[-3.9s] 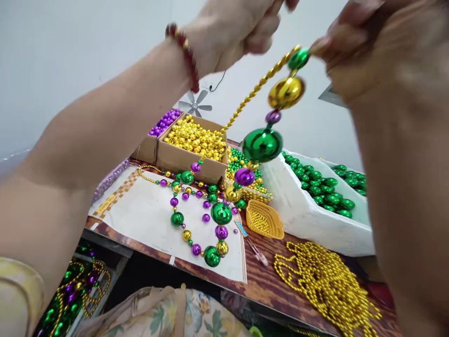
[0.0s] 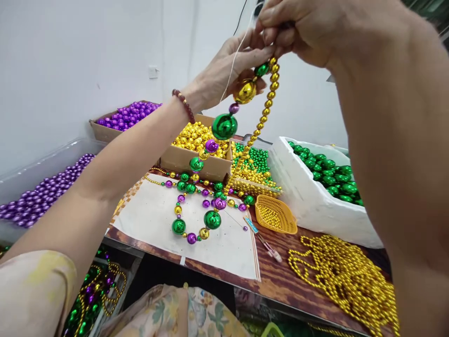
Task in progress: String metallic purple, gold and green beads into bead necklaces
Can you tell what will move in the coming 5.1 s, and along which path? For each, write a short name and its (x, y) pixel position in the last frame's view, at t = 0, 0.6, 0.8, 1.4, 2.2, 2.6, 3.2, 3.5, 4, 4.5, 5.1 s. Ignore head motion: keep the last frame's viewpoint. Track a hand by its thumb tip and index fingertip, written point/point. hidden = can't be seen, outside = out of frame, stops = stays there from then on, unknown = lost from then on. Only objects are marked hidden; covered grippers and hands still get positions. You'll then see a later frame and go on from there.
purple, gold and green bead necklace: (217, 164) (212, 198) (208, 210) (200, 215) (201, 219) (198, 219) (195, 218) (196, 220) (195, 222) (198, 220) (199, 217)
left hand: (281, 49)/(272, 46) (234, 163)/(229, 163) (219, 180)/(212, 181) (211, 192)/(205, 192) (194, 202)/(193, 203) (191, 204)/(187, 206) (185, 202)/(180, 205) (186, 204)/(181, 206) (185, 200)/(180, 199) (181, 196)/(176, 198) (179, 199)/(173, 198)
right hand: (260, 22)/(262, 30) (223, 146)/(227, 150) (215, 163)/(218, 168) (207, 208)/(199, 212) (195, 210)/(195, 212) (197, 208)/(196, 212) (184, 200)/(180, 202) (188, 203)/(189, 208) (192, 195)/(192, 199) (182, 199)/(175, 199) (184, 213)/(185, 219)

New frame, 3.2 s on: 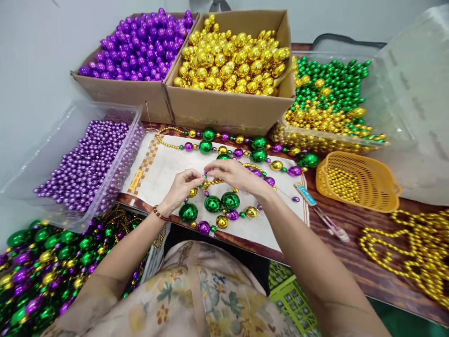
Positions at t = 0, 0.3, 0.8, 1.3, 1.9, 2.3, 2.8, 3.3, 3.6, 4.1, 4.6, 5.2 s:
purple, gold and green bead necklace: (223, 198) (226, 200) (224, 201) (228, 199) (229, 197) (229, 199) (229, 197) (227, 196) (226, 196) (223, 195) (226, 199) (232, 200)
left hand: (207, 179)/(202, 181) (210, 181)/(204, 182) (208, 176)/(202, 173) (201, 171)/(196, 172) (199, 175)/(192, 173) (199, 173)/(195, 175) (198, 170)/(196, 172) (203, 169)/(197, 170) (199, 167)/(192, 169) (196, 166)/(190, 168) (204, 174)/(199, 171) (199, 175)/(195, 176)
right hand: (208, 174)/(203, 176) (213, 177)/(215, 183) (219, 166)/(218, 170) (205, 171)/(196, 172) (208, 192)/(210, 198) (201, 175)/(197, 176) (201, 171)/(200, 175) (221, 173)/(216, 174) (205, 169)/(206, 174) (215, 167)/(218, 176) (212, 155)/(214, 161) (205, 175)/(202, 181)

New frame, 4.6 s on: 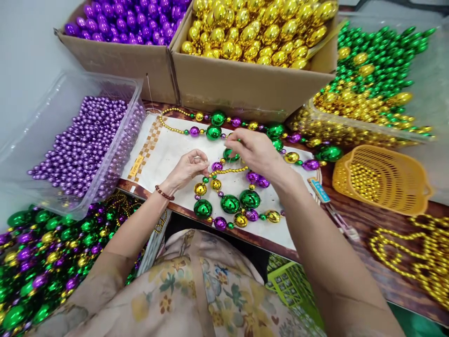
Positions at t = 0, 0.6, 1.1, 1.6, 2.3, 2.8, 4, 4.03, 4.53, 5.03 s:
purple, gold and green bead necklace: (235, 192) (242, 193) (243, 193) (242, 191) (242, 190) (243, 194) (247, 190) (246, 190) (239, 193) (237, 193)
pink thread snips: (342, 223) (342, 223) (342, 223) (342, 223) (342, 223) (342, 223) (329, 208) (314, 197) (212, 170) (204, 169)
left hand: (212, 164)/(205, 160) (207, 164)/(201, 165) (206, 170)/(199, 169) (204, 163)/(203, 168) (196, 157)/(190, 160) (203, 167)/(197, 167) (196, 158)/(190, 160) stops
right hand: (222, 142)/(224, 149) (212, 165)/(208, 171) (209, 166)/(205, 171) (204, 163)/(202, 167) (255, 157)/(256, 161) (219, 148)/(224, 150) (324, 213)/(323, 206) (312, 208)/(310, 202) (214, 174)/(214, 177) (207, 172)/(212, 179)

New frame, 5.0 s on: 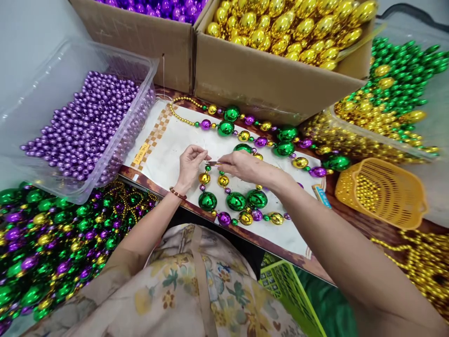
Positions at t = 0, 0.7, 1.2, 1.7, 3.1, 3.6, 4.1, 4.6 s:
purple, gold and green bead necklace: (246, 192) (250, 192) (250, 192) (250, 192) (249, 203) (240, 198) (241, 195) (241, 193)
pink thread snips: (217, 164) (241, 174) (304, 215) (362, 252) (339, 249) stops
blue lighter: (323, 198) (323, 198) (323, 198) (323, 198) (261, 176) (258, 181) (242, 171) hidden
left hand: (209, 151)/(203, 153) (169, 221)/(165, 210) unknown
right hand: (219, 167)/(223, 175) (242, 180)/(238, 176) unknown

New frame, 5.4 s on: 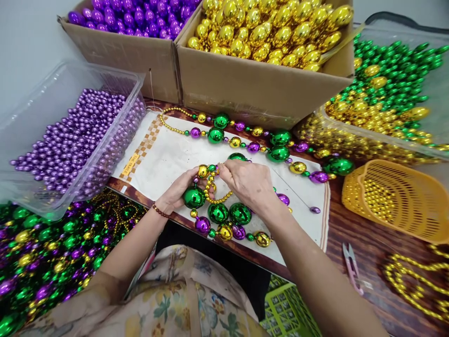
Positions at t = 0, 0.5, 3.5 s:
purple, gold and green bead necklace: (230, 204) (229, 204) (366, 137)
left hand: (202, 167)/(210, 176) (202, 167)/(208, 176) (128, 208)/(129, 184)

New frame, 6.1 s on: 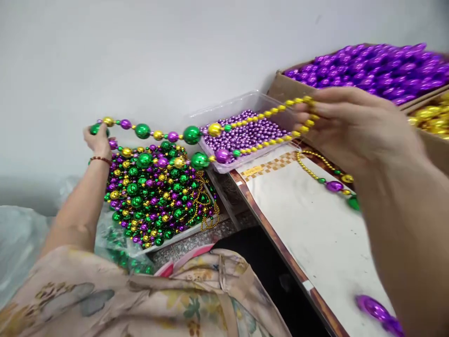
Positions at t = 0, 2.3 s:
right hand: (328, 98)/(297, 117) (347, 315)/(321, 299)

